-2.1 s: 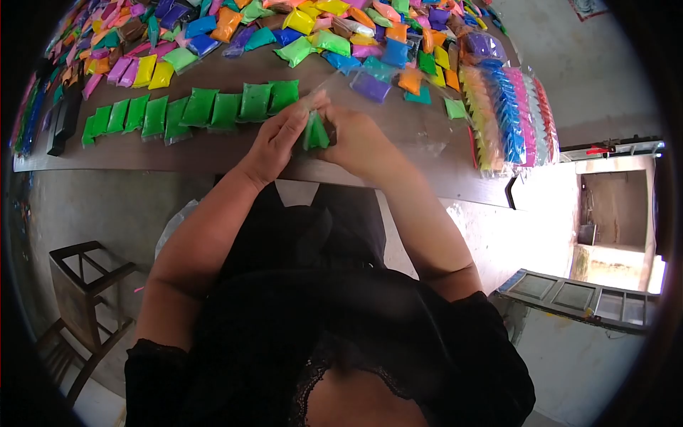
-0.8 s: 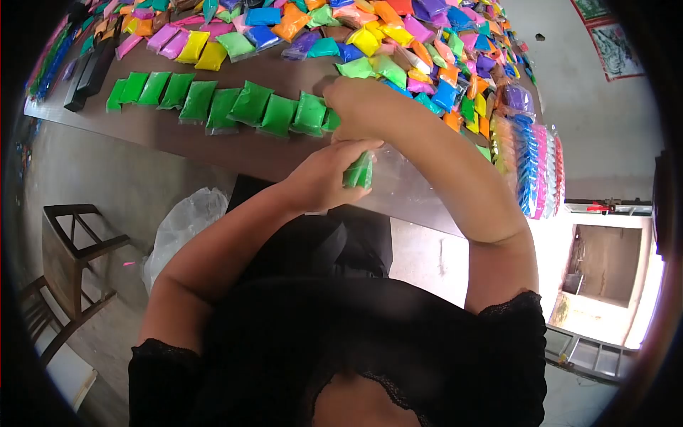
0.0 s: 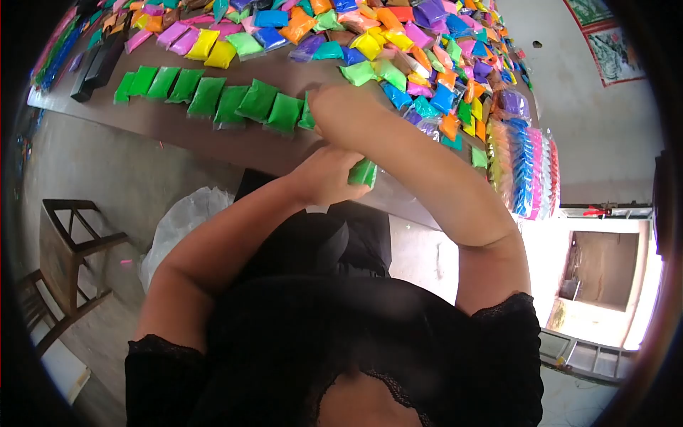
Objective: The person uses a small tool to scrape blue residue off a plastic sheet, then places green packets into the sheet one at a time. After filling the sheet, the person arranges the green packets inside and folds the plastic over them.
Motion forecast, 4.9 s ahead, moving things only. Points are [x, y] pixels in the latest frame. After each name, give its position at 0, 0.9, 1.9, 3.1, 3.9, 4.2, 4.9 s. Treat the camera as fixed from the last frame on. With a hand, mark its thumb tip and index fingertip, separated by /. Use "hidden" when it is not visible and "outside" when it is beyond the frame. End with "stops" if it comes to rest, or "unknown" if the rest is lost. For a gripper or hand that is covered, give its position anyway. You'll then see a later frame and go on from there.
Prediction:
clear plastic bag: [390, 190] [386, 153] [377, 157] [355, 133] [361, 137] stops
pair of green packets: [363, 173] [352, 161] [346, 166] [334, 139] stops
pair of green packets: [308, 112] [447, 172] [375, 172] [361, 146] [369, 148] stops
pair of green packets: [271, 107] [271, 107] [271, 107] [271, 107] [277, 107] [287, 103] [332, 195]
left hand: [364, 189]/[371, 158] [362, 183]/[375, 133] [361, 193]/[378, 128] [290, 120]/[293, 75] [278, 116]/[267, 64] [289, 121]/[294, 69] [337, 224]/[353, 168]
right hand: [323, 126]/[321, 111] [457, 182]/[442, 150] [395, 183]/[396, 167] [376, 159]/[377, 136] [407, 162]/[413, 130] [416, 174]/[423, 145] [406, 175]/[421, 151]

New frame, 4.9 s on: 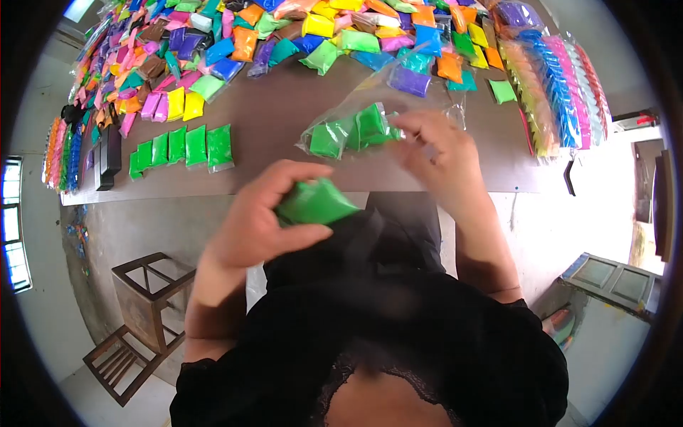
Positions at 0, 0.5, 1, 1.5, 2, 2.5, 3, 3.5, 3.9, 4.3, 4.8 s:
clear plastic bag: [374, 112] [374, 112] [374, 112] [374, 112] [374, 112] [379, 114] [373, 109] [376, 97] [367, 97] [328, 95] [316, 106]
pair of green packets: [328, 140] [328, 140] [328, 140] [328, 140] [328, 140] [334, 138] [318, 132] [323, 123] [319, 127] [284, 125] [276, 131]
pair of green packets: [371, 126] [371, 126] [371, 126] [371, 126] [371, 126] [374, 127] [345, 130] [350, 121] [347, 123] [310, 114] [304, 121]
pair of green packets: [316, 203] [368, 213] [383, 204] [395, 214] [411, 101] [402, 105] [370, 115] [369, 119] [368, 120] [336, 101] [340, 111]
left hand: [320, 235]/[319, 171] [370, 210]/[369, 163] [373, 172]/[388, 158] [374, 188]/[389, 164] [327, 167]/[299, 79] [338, 161]/[313, 84] [345, 162]/[307, 77] [345, 157]/[309, 81] [345, 155]/[311, 80] [323, 145]/[277, 78] [321, 150]/[271, 85]
right hand: [391, 153]/[398, 118] [420, 193]/[422, 144] [417, 203]/[413, 199] [418, 216]/[402, 184] [417, 109]/[421, 83] [401, 117]/[408, 87] [365, 132]/[373, 100] [375, 149]/[371, 95] [362, 150]/[353, 102] [334, 127]/[330, 89] [349, 136]/[333, 97]

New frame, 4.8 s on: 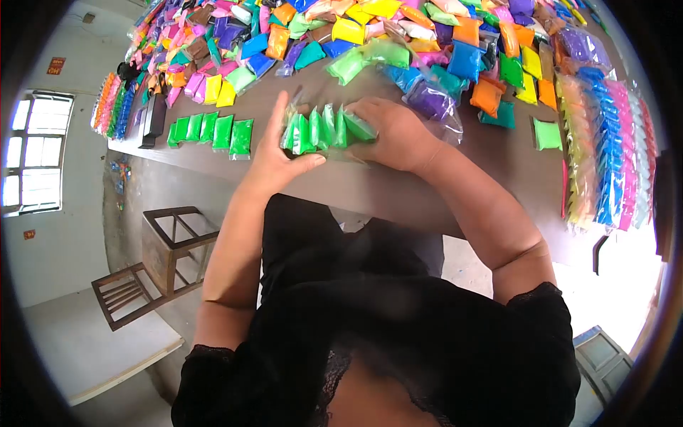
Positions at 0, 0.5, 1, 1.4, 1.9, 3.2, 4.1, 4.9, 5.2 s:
clear plastic bag: [352, 109] [354, 114] [355, 124] [339, 122] [335, 122] [341, 123] [314, 138] stops
pair of green packets: [295, 132] [297, 135] [295, 138] [287, 135] [285, 136] [287, 136] [274, 143] stops
pair of green packets: [321, 128] [320, 137] [320, 138] [313, 138] [310, 138] [312, 139] [299, 144] stops
pair of green packets: [351, 127] [346, 143] [345, 146] [332, 146] [330, 146] [336, 147] [302, 153] stops
pair of green packets: [232, 136] [232, 136] [232, 136] [232, 136] [259, 140] [270, 148] [359, 186] [440, 108] [369, 110]
left hand: [324, 164]/[286, 92] [323, 168]/[290, 97] [324, 170]/[285, 96] [294, 175]/[259, 106] [268, 155]/[244, 126] [281, 162]/[262, 148] [356, 213]/[353, 177] [365, 210]/[367, 165] [363, 203]/[347, 136]
right hand: [354, 155]/[345, 112] [349, 169]/[331, 110] [364, 173]/[338, 117] [355, 172]/[336, 115] [353, 174]/[335, 118] [352, 175]/[341, 123] [371, 140]/[364, 97] [438, 136]/[451, 85] [363, 150]/[381, 106]

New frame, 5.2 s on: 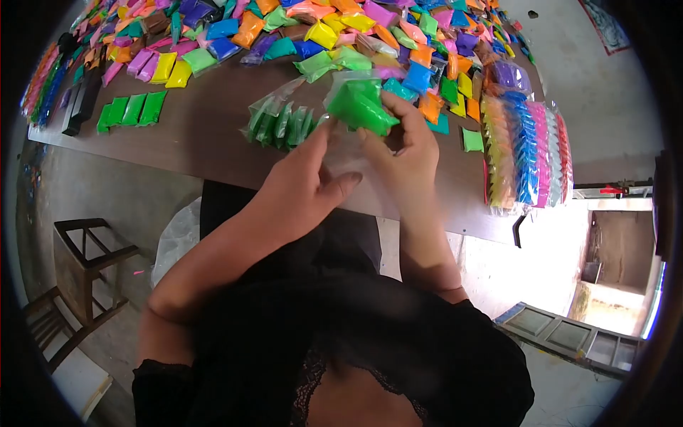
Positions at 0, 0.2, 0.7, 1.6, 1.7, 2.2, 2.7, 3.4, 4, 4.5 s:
clear plastic bag: [304, 115] [304, 115] [304, 115] [319, 114] [319, 113] [319, 116] stops
pair of green packets: [360, 105] [343, 130] [364, 179] [335, 134] stops
green packet: [153, 108] [153, 108] [153, 108] [153, 108] [153, 108] [153, 108] [153, 108] [208, 135] [214, 139] [198, 203]
pair of green packets: [126, 110] [126, 110] [126, 110] [126, 110] [126, 110] [126, 110] [126, 110] [177, 122] stops
green packet: [105, 118] [105, 118] [105, 118] [105, 118] [105, 118] [105, 118] [105, 118] [140, 124] [146, 112] [178, 190]
left hand: [355, 184]/[335, 124] [373, 174]/[349, 101] [358, 216]/[345, 119] [267, 155]/[259, 83] [266, 151]/[257, 84] [270, 149]/[259, 87] [145, 90]/[118, 79] [192, 113]/[174, 95] [153, 125]/[146, 117] [186, 208]/[182, 169]
right hand: [351, 138]/[369, 103] [331, 161]/[362, 119] [345, 215]/[353, 144] [325, 155]/[338, 121] [324, 153]/[339, 116] [339, 155]/[345, 97] [371, 155]/[410, 92] [257, 229]/[240, 194] [212, 182]/[194, 157] [222, 241]/[194, 222]

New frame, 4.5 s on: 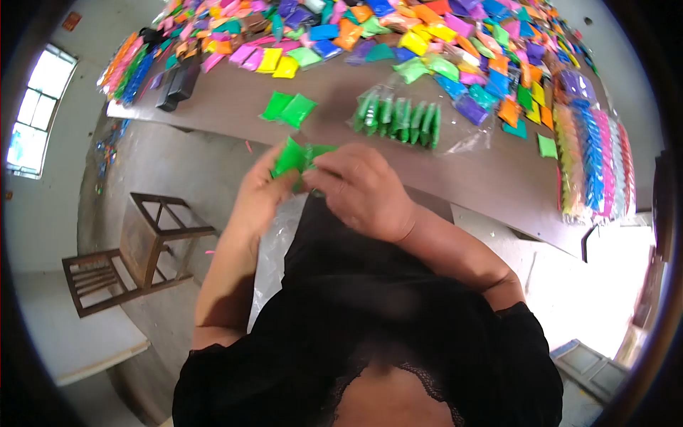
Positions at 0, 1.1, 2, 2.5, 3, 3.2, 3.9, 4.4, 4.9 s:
green packet: [320, 156] [461, 102] [451, 133] stops
pair of green packets: [288, 108] [288, 108] [288, 108] [297, 108] [340, 188] [364, 181] [388, 183] [399, 195] [427, 170]
green packet: [288, 158] [454, 106] [442, 129] stops
left hand: [296, 173]/[294, 141] [376, 141]/[352, 68] [376, 140]/[363, 78] [303, 120]/[291, 93] [341, 204]/[343, 172] [357, 198]/[363, 164] [376, 182]/[390, 159] [395, 205]/[400, 121] [418, 218]/[417, 145]
right hand: [332, 198]/[312, 173] [452, 108]/[463, 92] [441, 149]/[441, 111] [463, 141]/[472, 105] [363, 199]/[364, 167] [367, 189]/[370, 159] [393, 196]/[402, 175] [413, 208]/[407, 172] [407, 181]/[421, 149]

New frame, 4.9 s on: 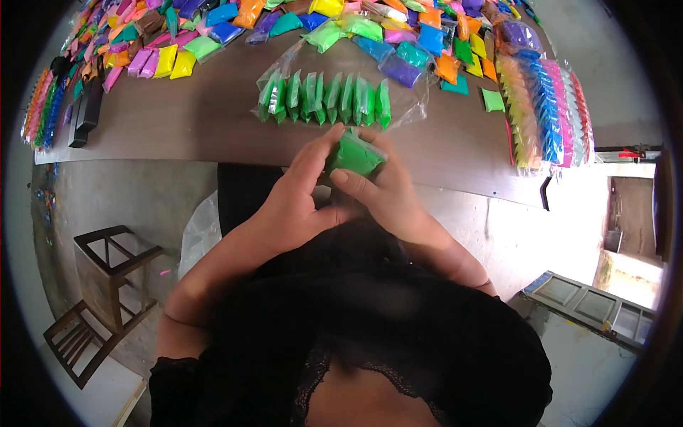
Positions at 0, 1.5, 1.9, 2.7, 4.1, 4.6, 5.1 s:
clear plastic bag: [337, 91] [337, 91] [336, 92] [345, 90] [341, 86] [286, 80] [371, 78]
pair of green packets: [356, 156] [413, 105] [398, 78] [399, 99] [405, 96] [399, 95] [391, 92]
left hand: [355, 214]/[339, 128] [293, 153]/[238, 75] [297, 127]/[266, 51] [290, 128]/[268, 57] [288, 112]/[266, 55] [269, 63]/[274, 48] [253, 59]/[265, 48]
right hand: [333, 177]/[345, 131] [398, 116]/[424, 70] [399, 88]/[410, 64] [433, 95]/[444, 72] [416, 118]/[427, 95] [294, 112]/[280, 82] [270, 115]/[256, 78]

